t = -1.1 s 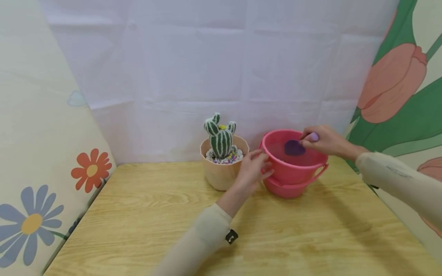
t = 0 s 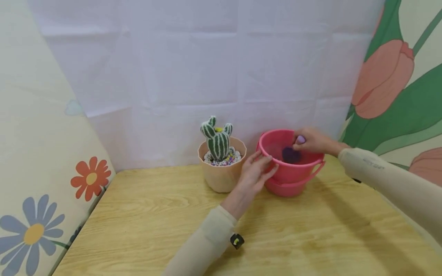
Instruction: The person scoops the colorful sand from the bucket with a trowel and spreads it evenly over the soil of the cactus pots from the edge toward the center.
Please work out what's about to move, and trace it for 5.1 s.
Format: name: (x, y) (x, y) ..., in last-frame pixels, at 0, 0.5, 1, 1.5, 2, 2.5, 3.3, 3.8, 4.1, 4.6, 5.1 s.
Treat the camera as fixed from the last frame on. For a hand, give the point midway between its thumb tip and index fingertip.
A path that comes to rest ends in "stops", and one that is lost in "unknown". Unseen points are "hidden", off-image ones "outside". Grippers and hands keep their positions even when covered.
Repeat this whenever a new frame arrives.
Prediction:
purple trowel with pink handle: (294, 150) (292, 151) (292, 149) (293, 150) (291, 151) (290, 153) (294, 152) (297, 152) (298, 148) (301, 144) (307, 141)
right hand: (278, 146) (277, 146) (276, 143) (278, 144) (277, 146) (275, 148) (283, 143) (287, 143) (289, 139) (293, 137) (302, 134)

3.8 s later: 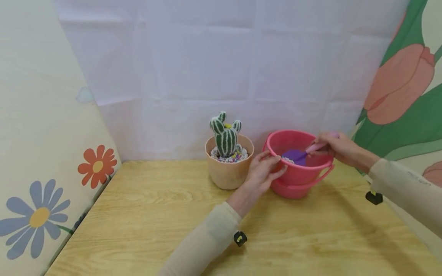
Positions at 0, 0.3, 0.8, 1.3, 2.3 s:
purple trowel with pink handle: (306, 153) (307, 150) (311, 146) (317, 143) (300, 137)
left hand: (260, 153) (261, 152) (260, 153) (260, 155) (231, 154)
right hand: (296, 144) (299, 140) (304, 138) (313, 136) (296, 130)

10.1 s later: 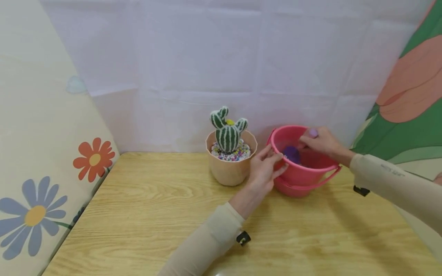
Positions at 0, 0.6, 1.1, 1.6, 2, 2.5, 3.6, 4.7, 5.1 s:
purple trowel with pink handle: (298, 150) (301, 149) (313, 151) (317, 152) (318, 150) (323, 148) (307, 149) (262, 151) (252, 153)
left hand: (263, 148) (262, 148) (262, 149) (262, 148) (262, 148) (261, 151) (231, 162) (187, 143) (191, 145)
right hand: (284, 141) (288, 141) (302, 140) (309, 143) (312, 142) (317, 140) (302, 140) (255, 142) (245, 147)

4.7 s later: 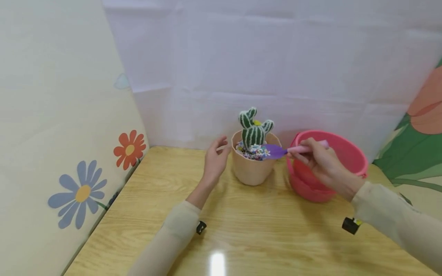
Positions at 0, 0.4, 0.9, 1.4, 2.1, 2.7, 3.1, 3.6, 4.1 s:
purple trowel with pink handle: (287, 151) (277, 153) (269, 155) (265, 153) (280, 152) (314, 148) (335, 153) (346, 152) (333, 156)
left hand: (214, 140) (218, 142) (219, 143) (219, 143) (219, 143) (218, 141) (221, 139) (226, 141) (234, 148)
right hand: (282, 143) (271, 146) (264, 149) (259, 146) (275, 142) (309, 141) (332, 146) (334, 148) (319, 150)

